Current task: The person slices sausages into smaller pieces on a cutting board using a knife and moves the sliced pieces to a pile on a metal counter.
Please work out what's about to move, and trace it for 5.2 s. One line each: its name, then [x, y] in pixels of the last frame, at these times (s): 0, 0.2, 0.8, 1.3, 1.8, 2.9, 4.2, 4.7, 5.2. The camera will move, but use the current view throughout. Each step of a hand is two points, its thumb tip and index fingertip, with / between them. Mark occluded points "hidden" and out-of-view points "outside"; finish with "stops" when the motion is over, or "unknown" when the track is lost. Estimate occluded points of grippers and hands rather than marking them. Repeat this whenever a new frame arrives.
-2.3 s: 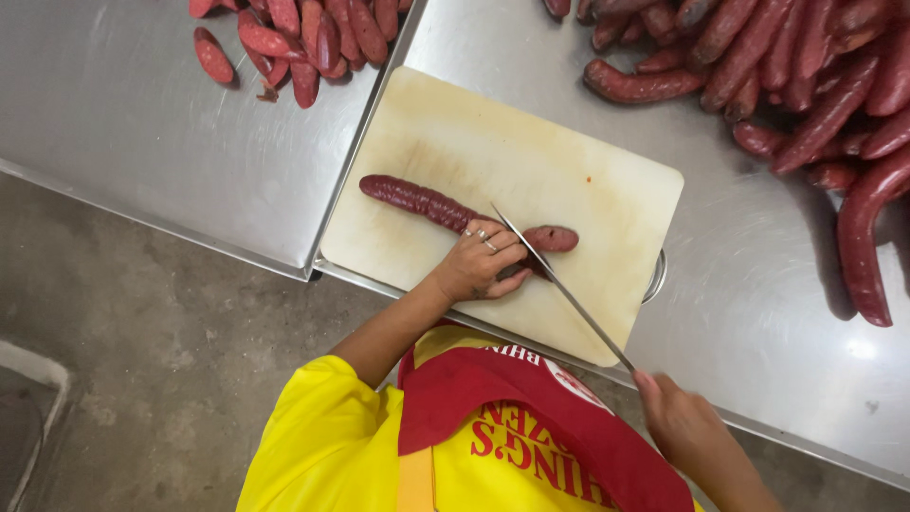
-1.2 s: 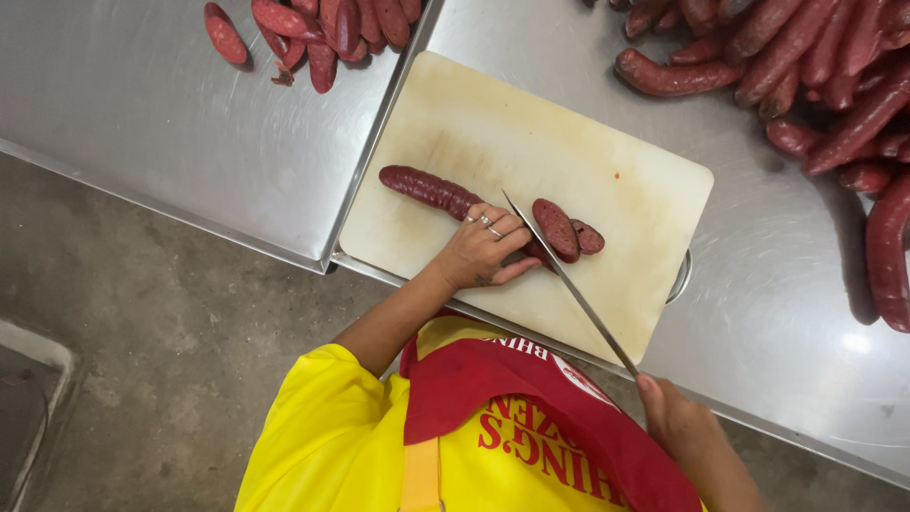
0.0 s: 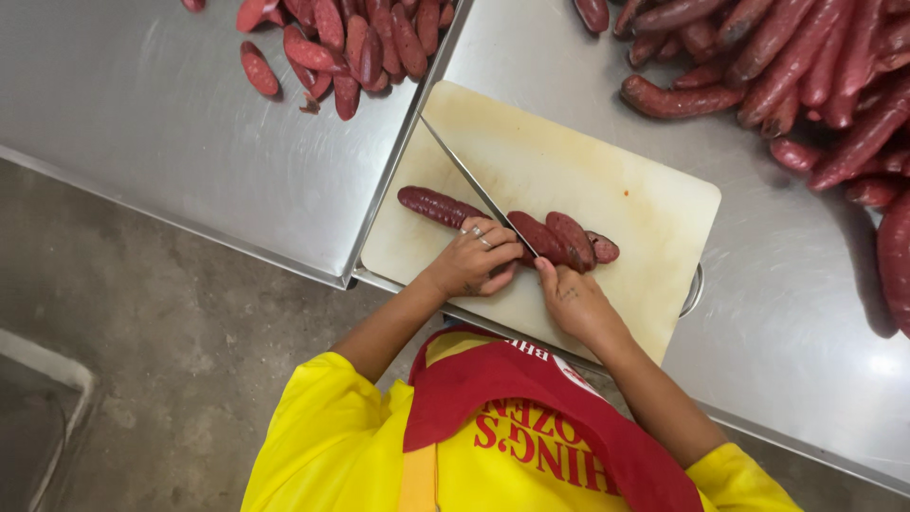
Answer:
large knife with wooden handle: [488, 199] [532, 246] [475, 194] [547, 283] [514, 240] [594, 301] [474, 209] [542, 279] [451, 190]
dark red sausage: [505, 232] [512, 236] [513, 231] [523, 236] [527, 234] [525, 236] [525, 234] stops
left hand: [512, 273]/[517, 256] [507, 261]/[506, 246] [505, 266]/[508, 249] [500, 258]/[497, 244] [491, 247]/[489, 231] [499, 234]/[490, 230] [484, 247]/[478, 229] [465, 236]/[462, 218] [467, 241]/[461, 229]
right hand: [543, 261]/[552, 288] [607, 316]/[614, 344] [534, 257]/[542, 281] [621, 350]/[629, 386] [572, 295]/[582, 334] [654, 380]/[652, 426] [532, 278]/[543, 304] [611, 355]/[616, 379] [504, 267]/[517, 270]

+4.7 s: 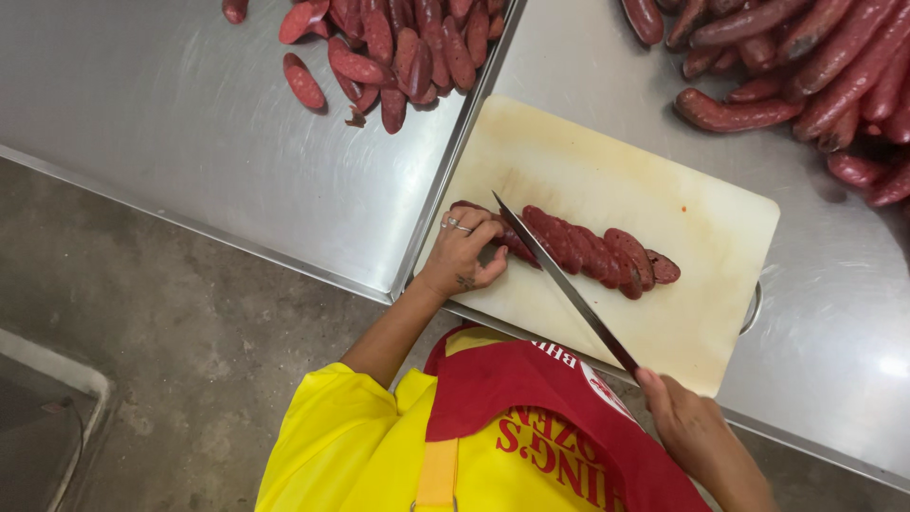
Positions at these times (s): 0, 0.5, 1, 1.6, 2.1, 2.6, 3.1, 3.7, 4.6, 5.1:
large knife with wooden handle: [574, 294] [484, 203] [547, 290] [492, 217] [718, 326] [577, 274] [518, 55] [790, 188] [693, 233] [737, 202]
dark red sausage: [566, 245] [567, 246] [573, 245] [580, 245] [594, 237] [545, 199] outside hidden hidden hidden
dark red sausage: [641, 18] [641, 18] [641, 18] [641, 18] [641, 18] [641, 18] [641, 18] [641, 18] outside outside
left hand: [500, 249]/[498, 232] [501, 254]/[497, 242] [489, 242]/[483, 231] [488, 233]/[483, 225] [541, 176]/[535, 171] [580, 216]/[523, 169] outside [633, 271]/[635, 263] outside outside
right hand: [647, 373]/[650, 398] [538, 281]/[547, 284] [623, 371]/[638, 397] [548, 269]/[553, 296] [748, 394]/[713, 434] [615, 300]/[604, 350] [559, 130]/[537, 182] [757, 298]/[693, 311] [677, 313]/[632, 327] [703, 293]/[650, 303]

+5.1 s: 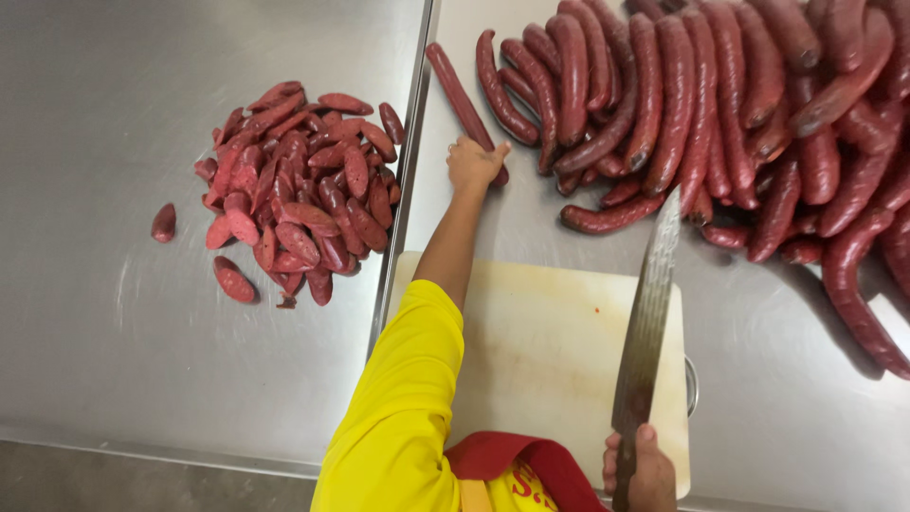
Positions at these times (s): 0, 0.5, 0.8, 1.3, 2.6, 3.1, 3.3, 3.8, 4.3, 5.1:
large knife with wooden handle: [644, 330] [627, 358] [666, 338] [579, 426] [568, 509] [457, 418] [459, 421] [471, 436] [550, 503] [517, 485]
dark red sausage: [466, 114] [446, 138] [464, 215] [457, 435] [428, 441] [422, 440] [430, 443] [430, 444] [444, 449] [457, 449]
left hand: [509, 147]/[464, 144] [463, 147]/[453, 143] [477, 236]/[452, 232] [486, 461]/[470, 429] [494, 479]/[492, 470] [490, 480]/[486, 473] [482, 478]/[481, 476] [479, 478]/[476, 471] [467, 473]/[464, 463] [459, 472]/[451, 464]
right hand: [651, 425]/[612, 443] [645, 455]/[615, 474] [672, 443]/[635, 452] outside outside [533, 486]/[543, 495] [545, 498]/[540, 474] [548, 510]/outside outside outside

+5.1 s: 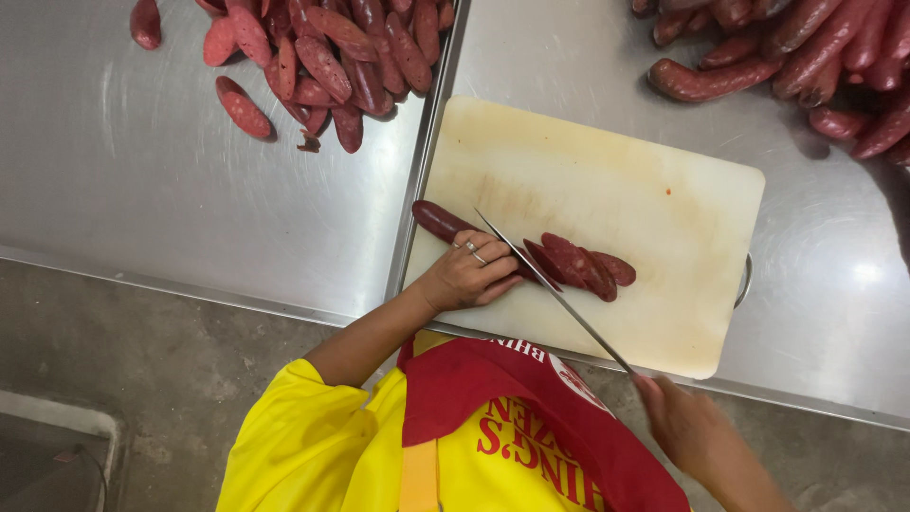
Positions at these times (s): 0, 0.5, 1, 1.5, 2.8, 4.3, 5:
large knife with wooden handle: [563, 303] [540, 276] [474, 193] [526, 268] [525, 243] [615, 287] [458, 25]
dark red sausage: [520, 256] [536, 252] [540, 244] [552, 249] [566, 246] [551, 225] outside
left hand: [518, 278]/[512, 268] [499, 274]/[506, 262] [494, 275]/[508, 262] [497, 265]/[501, 252] [499, 265]/[500, 250] [547, 181]/[533, 147] outside
right hand: [640, 386]/[651, 388] [630, 376]/[624, 346] [535, 266]/[541, 282] [592, 356]/[594, 347] [582, 307]/[584, 345] [655, 350]/[625, 394] [517, 103]/[506, 165]

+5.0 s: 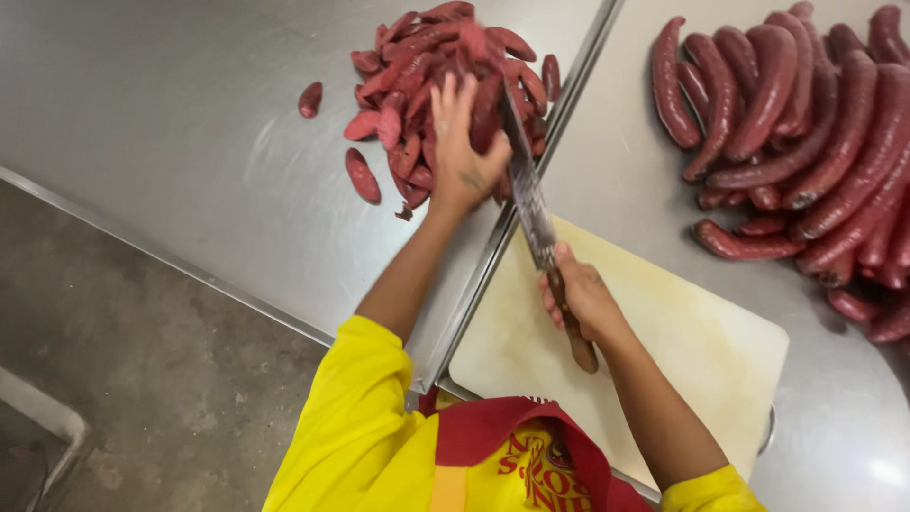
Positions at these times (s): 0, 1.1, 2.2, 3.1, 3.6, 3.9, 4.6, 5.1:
large knife with wooden handle: [528, 185] [808, 386] [815, 387] [646, 384] [661, 425] [575, 298] [586, 316] [631, 402]
dark red sausage: [665, 85] [665, 85] [631, 101] [573, 307] stops
left hand: [499, 142]/[470, 85] [435, 94]/[433, 80] [613, 148]/[619, 125] [599, 347]/[609, 337] [606, 356]/[606, 349] [601, 355]/[605, 349] [597, 355]/[606, 346] [586, 342]/[588, 331]
right hand: [564, 248]/[545, 293] [767, 480]/[707, 472] [768, 485]/[705, 475] [717, 480]/[712, 506] outside [639, 383]/[639, 405] [640, 396]/[640, 416] outside

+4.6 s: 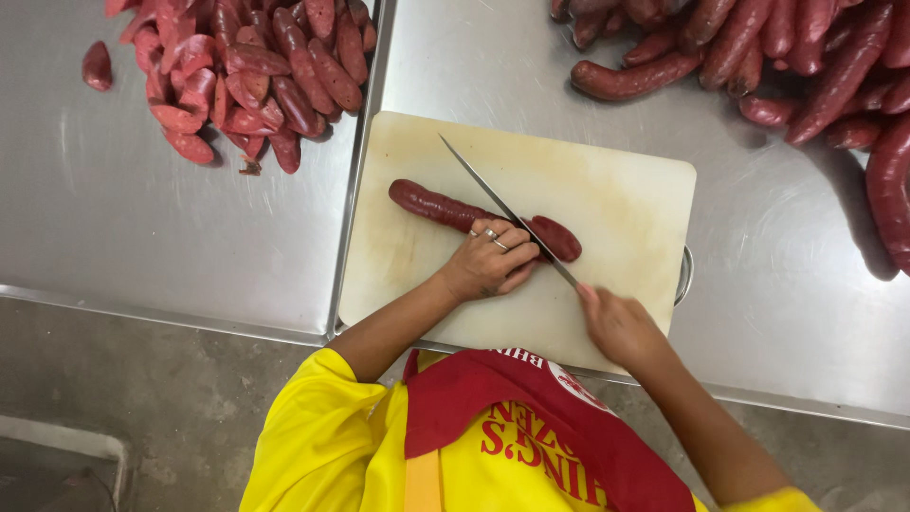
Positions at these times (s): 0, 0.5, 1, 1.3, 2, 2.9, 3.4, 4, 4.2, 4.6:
large knife with wooden handle: [518, 219] [584, 293] [515, 220] [557, 278] [553, 279] [467, 218] [501, 258] [426, 193] [496, 269] [609, 277]
dark red sausage: [483, 225] [485, 222] [487, 223] [486, 224] [482, 214] [484, 208] [491, 210] [480, 204] [478, 207] [522, 220]
left hand: [529, 262]/[534, 251] [514, 252]/[511, 240] [491, 241]/[483, 228] [494, 245]/[484, 229] [469, 236]/[456, 223] [446, 232]/[444, 217] [428, 216]/[425, 199] [416, 218]/[411, 207] [405, 211]/[396, 194] [504, 166]/[493, 143]
right hand: [586, 288]/[595, 305] [682, 390]/[693, 402] [587, 300]/[594, 294] [646, 366]/[655, 370] [636, 357]/[653, 367] [536, 287]/[554, 311] [581, 343]/[573, 317] [480, 242]/[503, 269] [563, 313]/[573, 356] [648, 336]/[623, 381]

